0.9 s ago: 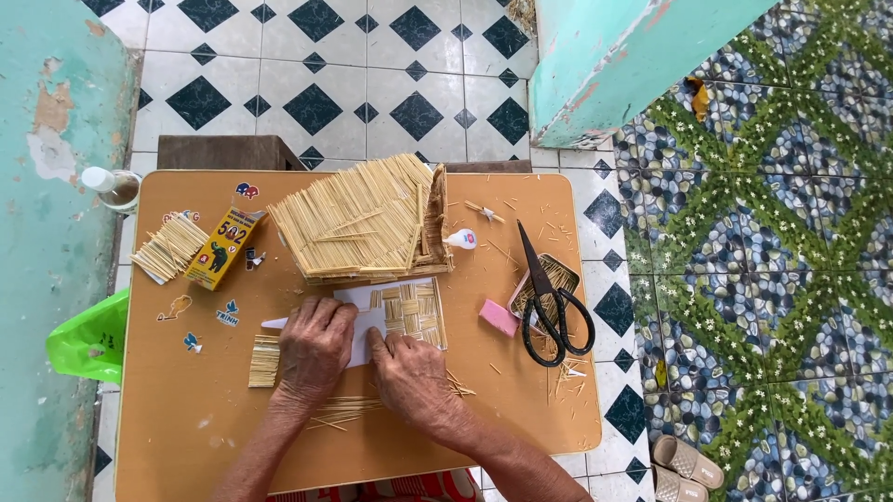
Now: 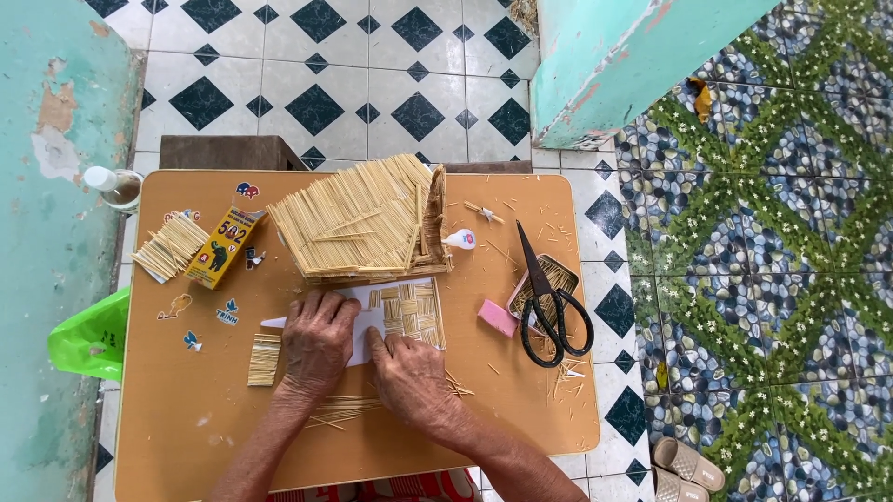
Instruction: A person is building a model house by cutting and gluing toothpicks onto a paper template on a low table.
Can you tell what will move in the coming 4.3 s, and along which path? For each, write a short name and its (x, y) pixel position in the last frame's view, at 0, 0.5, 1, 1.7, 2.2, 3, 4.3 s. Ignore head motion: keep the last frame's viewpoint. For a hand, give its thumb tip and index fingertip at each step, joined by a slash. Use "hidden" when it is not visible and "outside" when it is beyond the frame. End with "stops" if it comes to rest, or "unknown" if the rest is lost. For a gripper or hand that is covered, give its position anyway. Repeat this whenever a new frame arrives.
left hand: (346, 316)/(354, 305) (345, 315)/(353, 305) (356, 314)/(357, 308) (360, 322)/(357, 313) (352, 319)/(348, 320) (356, 323)/(352, 323) (369, 323)/(368, 328)
right hand: (378, 355)/(373, 325) (380, 359)/(373, 325) (379, 359)/(373, 325) (379, 357)/(373, 324) (376, 354)/(373, 323) (379, 358)/(374, 330) (422, 315)/(414, 308)

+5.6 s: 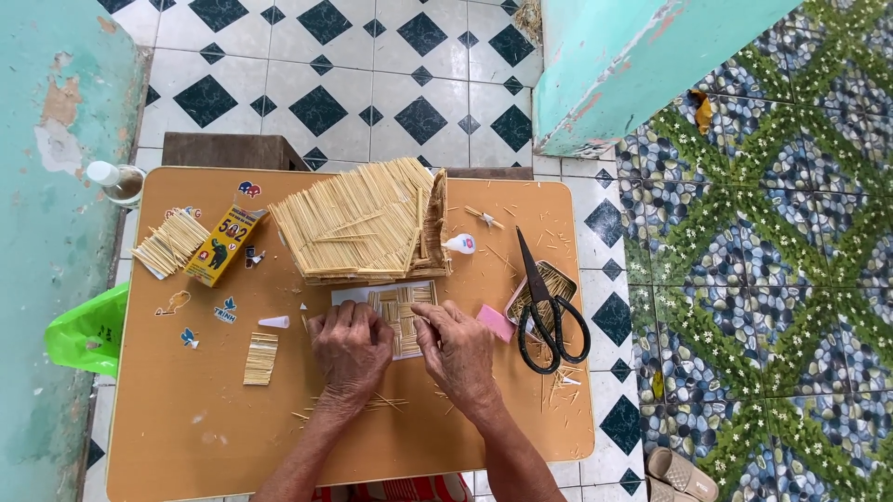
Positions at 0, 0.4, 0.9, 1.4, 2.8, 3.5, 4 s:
loose bunch of toothpicks: (378, 403) (378, 403) (378, 403) (378, 403) (365, 405) (380, 395) (389, 387)
left hand: (375, 323)/(373, 328) (377, 324)/(374, 328) (364, 324)/(366, 330) (378, 324)/(380, 322) (366, 393)/(370, 379) (379, 394)/(383, 382) (382, 381)/(387, 373)
right hand: (419, 320)/(410, 313) (419, 320)/(412, 314) (422, 318)/(416, 311) (415, 318)/(412, 312) (382, 398)/(388, 387) (393, 387)/(401, 387) (396, 386)/(396, 380)

